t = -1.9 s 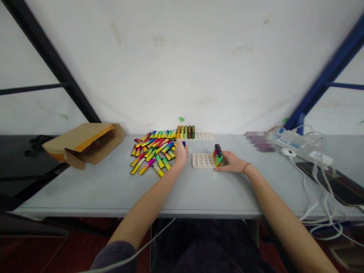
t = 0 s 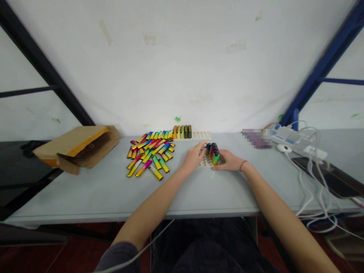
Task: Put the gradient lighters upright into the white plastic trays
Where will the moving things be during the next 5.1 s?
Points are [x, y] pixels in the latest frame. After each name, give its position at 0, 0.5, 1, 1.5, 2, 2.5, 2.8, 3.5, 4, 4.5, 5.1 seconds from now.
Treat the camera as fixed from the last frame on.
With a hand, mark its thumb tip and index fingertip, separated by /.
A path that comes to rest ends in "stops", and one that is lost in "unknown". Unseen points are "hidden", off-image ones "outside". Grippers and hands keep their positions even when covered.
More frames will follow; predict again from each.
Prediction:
blue-to-yellow gradient lighter: hidden hidden hidden [182, 141] [181, 144] [178, 144] [179, 144] [193, 143] [206, 150] stops
left hand: [206, 150]/[209, 144] [179, 145]/[182, 145] [167, 147]/[169, 148] [185, 136]/[183, 138] [178, 134]/[182, 146] [175, 139]/[180, 147] [174, 137]/[180, 147] [195, 141]/[196, 144] [208, 152]/[210, 149] [206, 152]/[211, 147] [168, 145]/[168, 144]

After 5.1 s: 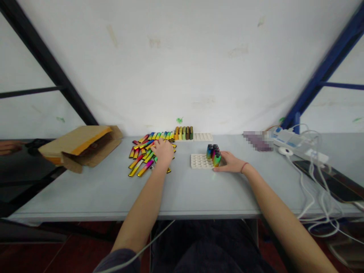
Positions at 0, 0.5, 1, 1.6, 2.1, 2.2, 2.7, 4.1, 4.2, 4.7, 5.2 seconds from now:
silver-to-gold gradient lighter: hidden [171, 139] [185, 140] [188, 147] [187, 149] [186, 148] [187, 148] [187, 145] [190, 143] [209, 154] [208, 155]
left hand: [169, 145]/[169, 144] [172, 140]/[174, 141] [192, 139]/[186, 139] [184, 136]/[189, 142] [182, 137]/[189, 148] [182, 136]/[188, 148] [184, 142]/[187, 150] [185, 139]/[188, 144] [193, 141]/[194, 143] [211, 156]/[213, 153] [209, 155]/[210, 151]

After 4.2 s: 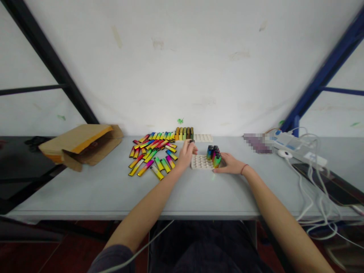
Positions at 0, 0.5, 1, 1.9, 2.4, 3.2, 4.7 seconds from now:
silver-to-gold gradient lighter: [191, 143] [209, 155] stops
blue-to-yellow gradient lighter: hidden hidden hidden hidden [174, 139] [182, 149] [182, 150]
left hand: [194, 141]/[195, 143] [211, 157]/[213, 154] [209, 156]/[210, 152] [175, 153]/[168, 153] [179, 135]/[177, 141] [178, 138]/[183, 149] [178, 144]/[183, 149]

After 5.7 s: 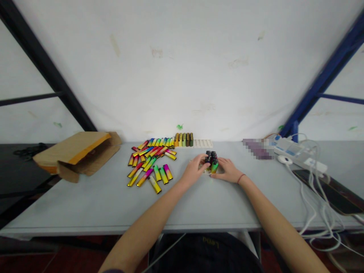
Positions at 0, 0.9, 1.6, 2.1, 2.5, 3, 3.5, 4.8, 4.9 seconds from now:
magenta-to-gold gradient lighter: [168, 172] [171, 170] [177, 165] [184, 154] [186, 154] [180, 157] [179, 158] [205, 162] [207, 165]
green-to-gold gradient lighter: [163, 175] [167, 172] hidden hidden [168, 165] stops
green-to-gold gradient lighter: [157, 173] [160, 168] [162, 166] stops
left hand: [209, 164]/[210, 159] [169, 178]/[167, 167] [176, 167]/[174, 168] [185, 156]/[184, 157] [190, 153]/[187, 156] [177, 146]/[181, 159] [176, 152]/[179, 159] [206, 164]/[208, 161] [208, 166]/[210, 163]

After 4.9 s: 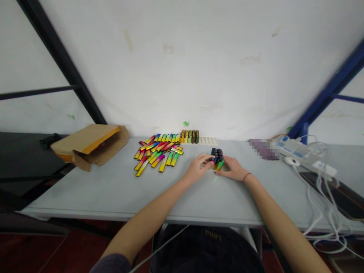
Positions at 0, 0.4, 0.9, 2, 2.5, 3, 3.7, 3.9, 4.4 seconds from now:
green-to-gold gradient lighter: [174, 159] [174, 159] hidden [187, 151] [187, 154] [187, 155] [185, 154] [184, 154] [196, 148]
left hand: [213, 163]/[216, 160] [214, 164]/[215, 160] [179, 153]/[179, 152] [190, 147]/[190, 151] [184, 142]/[188, 157] [184, 148]/[188, 156] [182, 147]/[185, 156] [180, 148]/[185, 155] [198, 147]/[198, 148]

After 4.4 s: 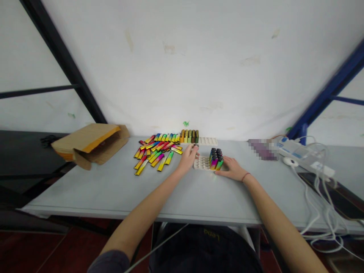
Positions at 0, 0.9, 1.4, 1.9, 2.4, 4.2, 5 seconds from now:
green-to-gold gradient lighter: [195, 148] [207, 154] stops
green-to-gold gradient lighter: [169, 159] [169, 159] [173, 153] [177, 148] [187, 142] [189, 152] [204, 154]
left hand: [197, 146]/[197, 148] [205, 152]/[210, 148] [174, 150]/[170, 151] [179, 150]/[177, 153] [190, 138]/[190, 142] [186, 145]/[190, 153] [206, 153]/[207, 151]

